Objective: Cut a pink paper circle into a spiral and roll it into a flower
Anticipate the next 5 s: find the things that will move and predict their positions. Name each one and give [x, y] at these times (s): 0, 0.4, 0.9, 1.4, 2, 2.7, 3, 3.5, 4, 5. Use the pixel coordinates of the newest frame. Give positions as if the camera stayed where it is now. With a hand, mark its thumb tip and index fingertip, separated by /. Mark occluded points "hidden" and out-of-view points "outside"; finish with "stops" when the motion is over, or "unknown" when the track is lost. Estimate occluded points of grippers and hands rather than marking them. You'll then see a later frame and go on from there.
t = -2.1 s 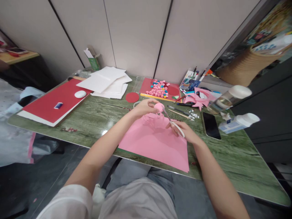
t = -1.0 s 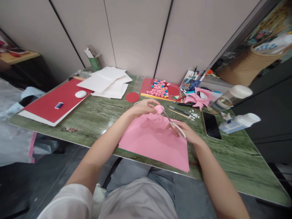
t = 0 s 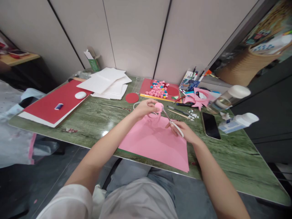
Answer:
left hand: [160, 110]/[159, 105] [158, 112]/[160, 106] [157, 110]/[159, 104] [156, 109]/[158, 103] [156, 110]/[159, 103] [155, 106]/[156, 100] [158, 108]/[159, 101] [158, 111]/[160, 104] [155, 109]/[158, 101] [155, 111]/[159, 103]

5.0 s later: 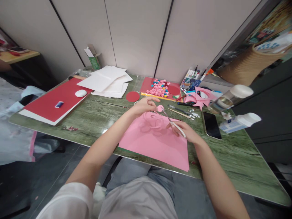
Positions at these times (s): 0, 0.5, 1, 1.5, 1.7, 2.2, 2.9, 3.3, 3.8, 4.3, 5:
pink paper spiral circle: [159, 110] [157, 110] [157, 112] [157, 114] [156, 114] [154, 115] [150, 122] [150, 123] [158, 110] [159, 108] [172, 123]
white-handled scissors: [173, 123] [173, 124] [172, 124] [172, 125] [172, 126] [172, 127] [172, 131] [172, 131] [180, 122] [177, 123] [185, 123]
left hand: [156, 110]/[160, 102] [155, 109]/[159, 100] [154, 109]/[158, 101] [154, 111]/[159, 104] [154, 111]/[159, 104] [154, 112]/[160, 105] [153, 118]/[160, 113] [154, 117]/[160, 113] [157, 107]/[158, 101] [158, 106]/[158, 102] [166, 125]/[172, 127]
right hand: [171, 127]/[168, 130] [171, 127]/[168, 130] [171, 128]/[168, 131] [171, 129]/[168, 132] [171, 130]/[168, 132] [171, 132]/[169, 135] [173, 136]/[170, 140] [173, 135]/[170, 139] [180, 126]/[178, 131] [176, 124]/[179, 125] [179, 118]/[172, 125]

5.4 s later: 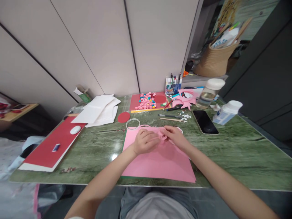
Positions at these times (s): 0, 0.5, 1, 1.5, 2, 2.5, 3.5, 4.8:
pink paper spiral circle: [162, 136] [157, 133] [156, 133] [156, 132] [154, 132] [155, 135] [158, 136] [159, 132]
left hand: [156, 142]/[159, 141] [153, 133]/[153, 131] [155, 135]/[153, 131] [150, 129]/[152, 130] [151, 133]/[152, 130] [151, 134]/[153, 131] [155, 136]/[157, 132] [145, 129]/[143, 133]
right hand: [161, 130]/[163, 136] [159, 134]/[162, 138] [158, 134]/[157, 132] [159, 133]/[159, 133] [160, 135]/[157, 130] [161, 139]/[154, 134] [162, 130]/[160, 128] [162, 130]/[160, 129]

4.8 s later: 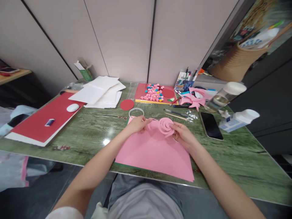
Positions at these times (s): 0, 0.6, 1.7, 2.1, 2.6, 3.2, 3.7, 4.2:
pink paper spiral circle: [166, 127] [163, 129] [164, 128] [163, 128] [159, 132] [158, 129] [158, 136] [158, 130]
left hand: [152, 121]/[147, 125] [155, 122]/[156, 120] [157, 120]/[163, 120] [160, 128]/[164, 118] [155, 127]/[160, 121] [158, 130]/[161, 123] [160, 136]/[163, 132] [158, 127]/[160, 125]
right hand: [170, 125]/[168, 124] [166, 128]/[165, 129] [169, 126]/[166, 126] [168, 126]/[166, 123] [167, 129]/[164, 125] [166, 130]/[164, 124] [164, 131]/[161, 127] [165, 130]/[163, 124]

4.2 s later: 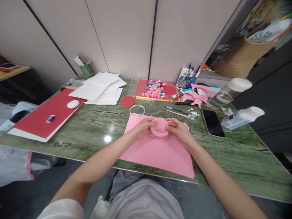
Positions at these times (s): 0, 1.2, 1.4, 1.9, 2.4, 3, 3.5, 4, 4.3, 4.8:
pink paper spiral circle: [159, 127] [159, 128] [164, 131] stops
white-handled scissors: [185, 126] [175, 122] [176, 123] [188, 126] stops
thin white tape roll: [137, 110] [137, 110] [137, 110] [137, 111] [155, 115] [159, 118] [157, 117] [157, 116] [157, 118] [157, 119]
left hand: [159, 124]/[161, 122] [159, 127]/[161, 124] [152, 122]/[155, 119] [139, 116]/[139, 116] [154, 123]/[157, 121] [160, 127]/[164, 127] [159, 126]/[164, 124] [159, 126]/[164, 123] [159, 126]/[164, 124] [160, 129]/[162, 127]
right hand: [167, 127]/[165, 121] [180, 125]/[174, 121] [180, 125]/[174, 121] [169, 130]/[162, 130] [170, 124]/[165, 117] [172, 123]/[169, 120] [172, 124]/[168, 118] [172, 124]/[169, 121] [174, 122]/[170, 118] [170, 126]/[168, 125]

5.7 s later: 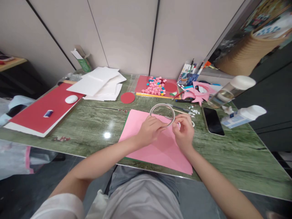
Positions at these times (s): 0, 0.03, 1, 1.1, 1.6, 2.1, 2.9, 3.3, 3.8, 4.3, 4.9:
pink paper spiral circle: [165, 128] [165, 128] [165, 128] [165, 128] [165, 128] [165, 128] [165, 128] [165, 128] [165, 128] [152, 109] [153, 113]
thin white tape roll: [162, 116] [162, 116] [162, 115] [162, 115] [163, 115] [160, 113] [185, 144] [141, 101] [143, 109] [140, 102] [140, 102]
small white piece of tape: hidden hidden hidden hidden hidden hidden [192, 119] [180, 113] [161, 118] [160, 121] [153, 120]
left hand: [166, 129]/[167, 127] [166, 129]/[166, 127] [165, 129]/[165, 127] [165, 129]/[165, 127] [166, 126]/[167, 122] [165, 125]/[165, 123] [175, 149]/[179, 149] [145, 106]/[146, 105] [145, 114]/[147, 110] [153, 119]/[154, 117] [153, 121]/[156, 123]
right hand: [174, 123]/[174, 125] [174, 123]/[174, 125] [173, 123]/[173, 125] [173, 123]/[173, 125] [181, 116]/[178, 113] [174, 122]/[173, 119] [185, 116]/[189, 123] [180, 118]/[179, 114] [166, 120]/[162, 119] [165, 124]/[160, 121] [161, 130]/[152, 118]

